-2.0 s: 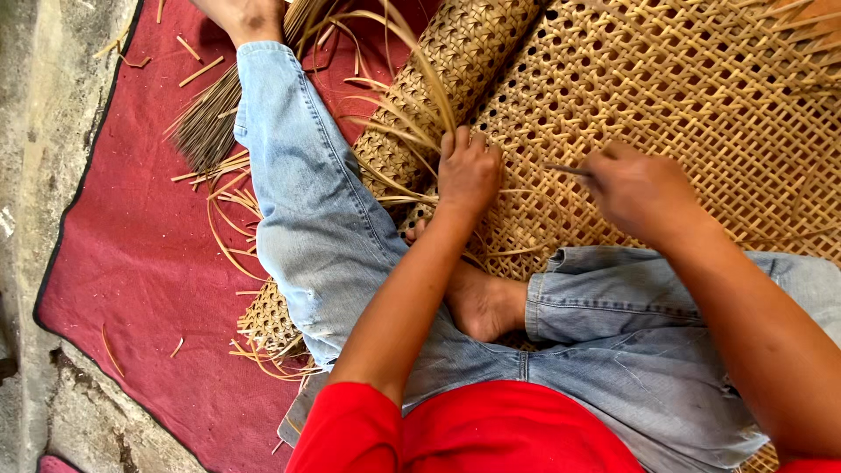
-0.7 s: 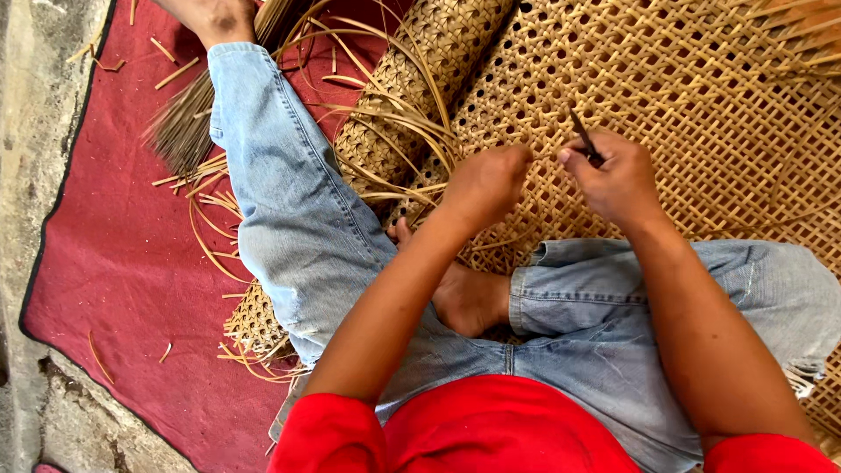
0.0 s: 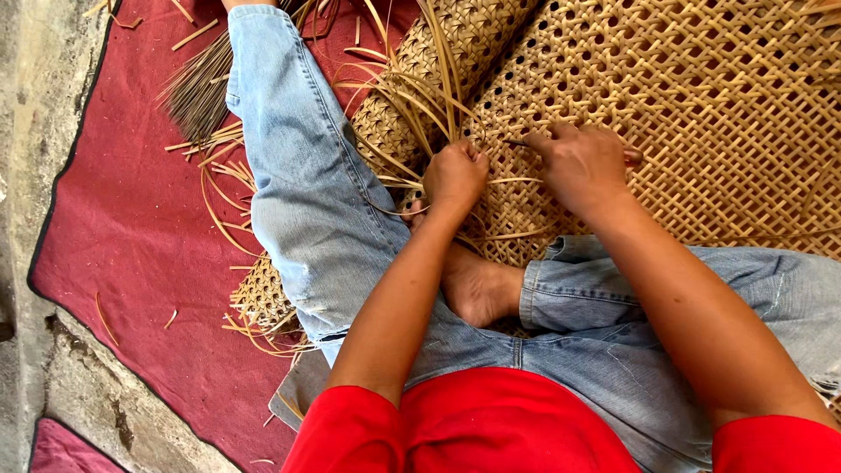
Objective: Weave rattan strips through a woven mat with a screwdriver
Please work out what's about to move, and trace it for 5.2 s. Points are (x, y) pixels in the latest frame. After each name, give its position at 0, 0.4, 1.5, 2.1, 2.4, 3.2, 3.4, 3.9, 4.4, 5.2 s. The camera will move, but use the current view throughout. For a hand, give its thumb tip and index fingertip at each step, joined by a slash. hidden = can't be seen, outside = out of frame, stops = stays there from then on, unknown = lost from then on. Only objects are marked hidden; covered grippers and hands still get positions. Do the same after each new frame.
red-handled screwdriver: (576, 150) (564, 141) (556, 144) (540, 135) (542, 126) (536, 129) (540, 122) (593, 125) (594, 112) (567, 122)
long thin rattan strip: (451, 105) (451, 113) (459, 105) (458, 103) (460, 103) (452, 125) (452, 125) (453, 133) (457, 134) (460, 116)
left hand: (483, 159)/(476, 170) (486, 160)/(482, 170) (490, 158)/(482, 156) (490, 150)/(480, 153) (486, 146)/(475, 146) (498, 151)/(490, 150) (500, 156)/(490, 156) (493, 159)/(494, 165) (491, 154)/(497, 157) (481, 151)/(489, 142)
right hand: (548, 152)/(526, 140) (542, 150)/(517, 140) (536, 146)/(520, 142) (525, 146)/(533, 145) (524, 133)/(527, 136) (524, 141)/(529, 143) (518, 145)/(537, 141) (562, 123)/(560, 128) (555, 115)/(562, 126) (552, 134)/(565, 127)

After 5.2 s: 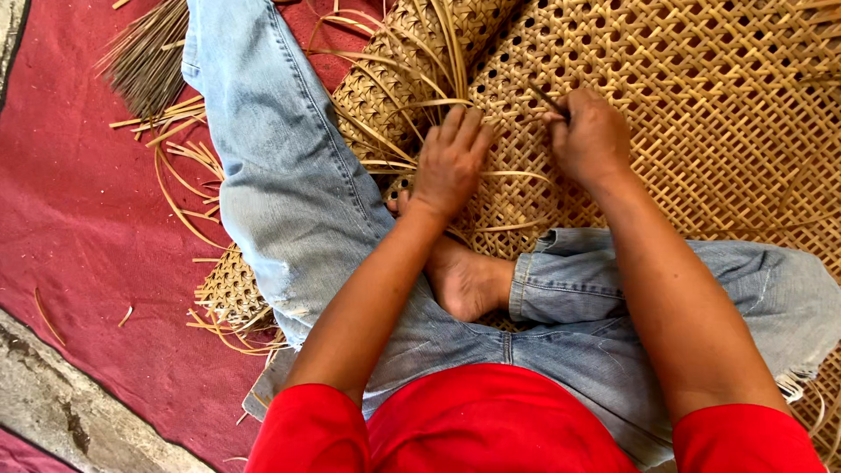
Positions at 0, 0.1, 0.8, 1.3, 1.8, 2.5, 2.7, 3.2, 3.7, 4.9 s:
red-handled screwdriver: (565, 113) (589, 110) (592, 115) (590, 110) (606, 98) (570, 135) (556, 129) outside hidden (557, 153)
long thin rattan strip: (453, 102) (463, 94) (528, 119) (533, 117) (552, 110) (619, 96) (643, 68) (669, 88) (737, 84) (763, 217)
left hand: (476, 142)/(486, 133) (479, 131)/(490, 116) (494, 161)/(464, 157) (414, 164)/(406, 173) (418, 153)/(396, 149) (484, 134)/(491, 125) (472, 142)/(476, 127) (483, 142)/(476, 128) (601, 140)/(595, 136) (522, 147)/(514, 154)
right hand: (550, 125)/(562, 118) (573, 119)/(583, 118) (567, 118)/(576, 121) (569, 114)/(579, 120) (592, 93)/(599, 106) (550, 134)/(551, 109) (548, 132)/(554, 129) (814, 47)/(827, 60) outside (547, 157)/(540, 133)

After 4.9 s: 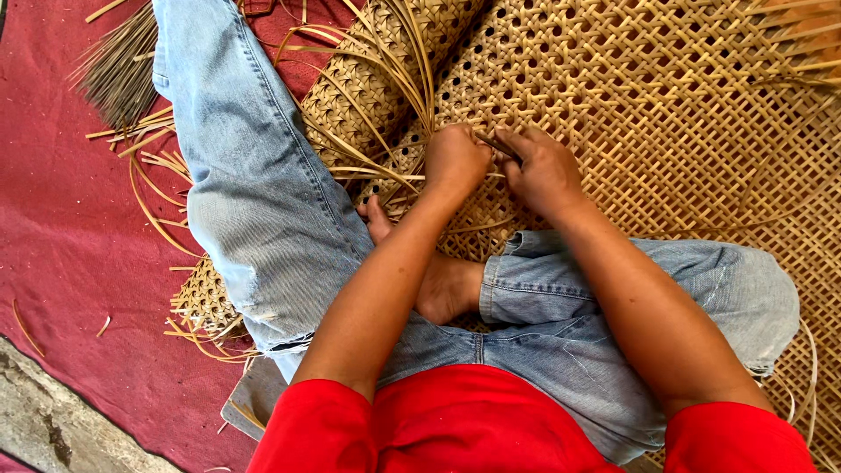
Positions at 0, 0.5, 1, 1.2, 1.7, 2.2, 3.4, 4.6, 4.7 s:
red-handled screwdriver: (516, 156) (578, 140) (579, 116) (578, 127) (545, 121) (545, 115) (623, 110) (839, 139) (737, 94)
long thin rattan strip: (710, 214) (725, 228) (749, 222) (746, 216) (742, 217) (757, 210) (790, 193) (700, 90) (680, 90)
left hand: (485, 152)/(479, 158) (485, 154)/(481, 161) (497, 137)/(495, 160) (503, 148)/(490, 152) (489, 154)/(481, 143) (507, 145)/(499, 150) (523, 129)/(517, 144) (493, 137)/(493, 119) (491, 141)/(488, 123)
right hand: (506, 161)/(500, 137) (541, 131)/(548, 132) (534, 119)/(545, 123) (543, 124)/(543, 120) (538, 136)/(539, 127) (531, 129)/(543, 132) (562, 110)/(580, 111) outside (730, 72)/(761, 51)

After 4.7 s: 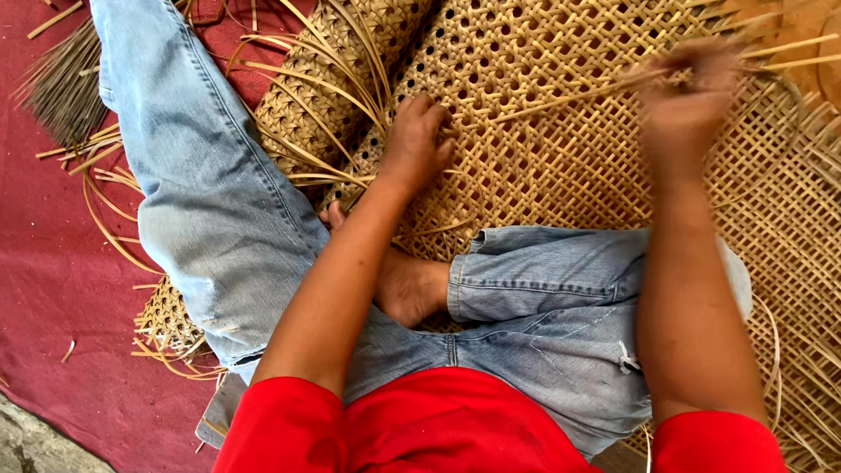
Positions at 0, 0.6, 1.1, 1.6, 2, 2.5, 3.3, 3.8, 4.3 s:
red-handled screwdriver: (683, 85) (624, 89) (713, 86) (591, 90) (545, 112) (519, 146) (584, 121) (545, 110) (579, 100)
long thin rattan strip: (631, 84) (718, 111) (645, 87) (773, 151) (760, 178) (760, 181) (764, 168) (761, 166) (771, 166)
left hand: (453, 141)/(449, 123) (453, 135)/(444, 132) (541, 125)/(515, 134) (467, 138)/(463, 142) (482, 148)/(479, 145) (496, 159)/(492, 168) (489, 154)/(486, 165) (502, 129)/(496, 130) (524, 134)/(524, 136)
right hand: (676, 64)/(701, 44) (601, 92)/(613, 101) (654, 88)/(659, 86) (552, 111)/(562, 111) (529, 133)/(531, 132) (508, 151)/(504, 141) (548, 116)/(549, 123) (549, 119)/(545, 110) (556, 107)/(555, 114)

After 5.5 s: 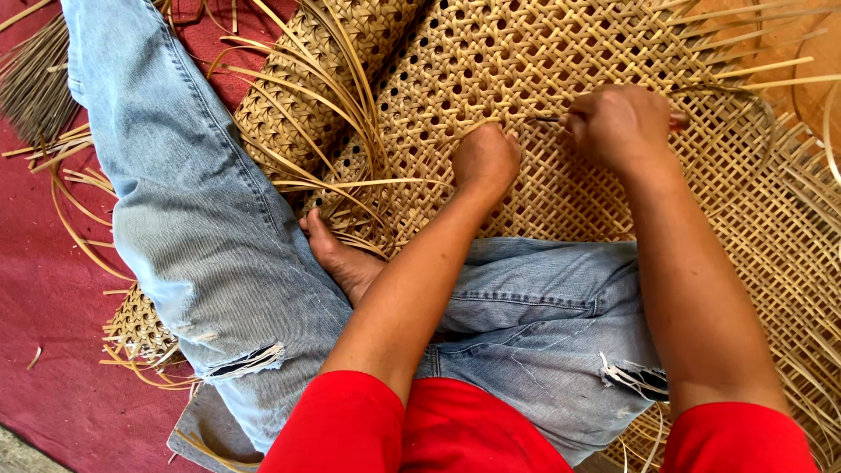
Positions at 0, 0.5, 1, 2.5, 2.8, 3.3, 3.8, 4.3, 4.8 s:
red-handled screwdriver: (611, 120) (593, 109) (646, 118) (731, 102) (588, 132) (590, 117) (580, 105) (630, 131) (634, 126)
long thin rattan strip: (756, 164) (764, 159) (620, 98) (665, 98) (787, 165) (766, 168) (765, 166) (772, 163) (769, 157)
left hand: (513, 138)/(509, 155) (494, 148)/(497, 133) (484, 130)/(483, 130) (588, 130)/(562, 133) (560, 175)/(534, 174) (524, 155)/(520, 151) (528, 163)/(520, 174) (533, 158)/(530, 174) (540, 135)/(535, 147)
right hand: (571, 114)/(578, 138) (572, 109)/(583, 124) (688, 67)/(690, 54) (678, 95)/(679, 95) (573, 140)/(571, 143) (564, 131)/(567, 133) (536, 129)/(568, 132) (590, 120)/(592, 132) (594, 115)/(598, 118)

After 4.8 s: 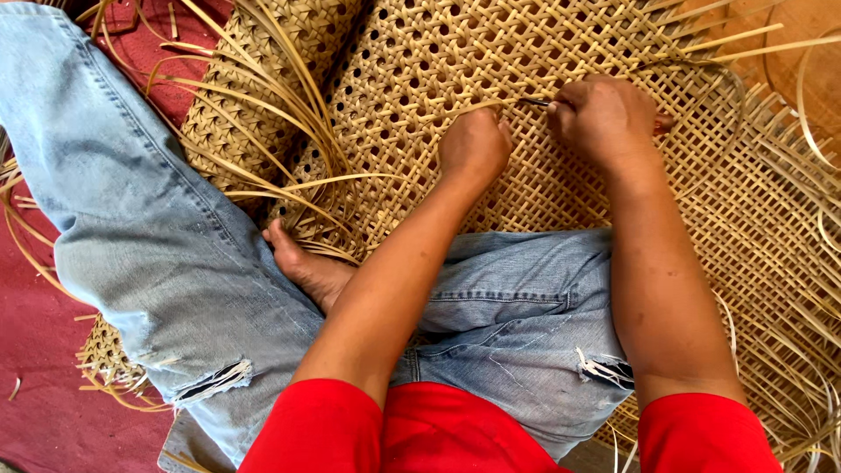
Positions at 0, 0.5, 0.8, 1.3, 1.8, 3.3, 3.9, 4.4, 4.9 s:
red-handled screwdriver: (595, 113) (593, 115) (603, 112) (646, 87) (568, 94) (657, 76) (791, 102) (587, 98) (628, 85)
long thin rattan strip: (733, 138) (736, 136) (729, 130) (588, 96) (744, 133) (604, 91) (629, 96) (747, 94) (730, 70)
left hand: (501, 128)/(497, 141) (488, 148)/(485, 168) (497, 130)/(496, 152) (529, 143)/(545, 94) (514, 153)/(509, 158) (483, 156)/(480, 149) (511, 120)/(505, 114) (508, 123)/(502, 111) (518, 131)/(509, 124)
right hand: (554, 104)/(559, 106) (547, 105)/(559, 121) (555, 105)/(557, 104) (601, 85)/(601, 95) (530, 120)/(558, 119) (622, 78)/(632, 86) (827, 62)/(822, 73) (562, 109)/(581, 105) (599, 90)/(607, 97)

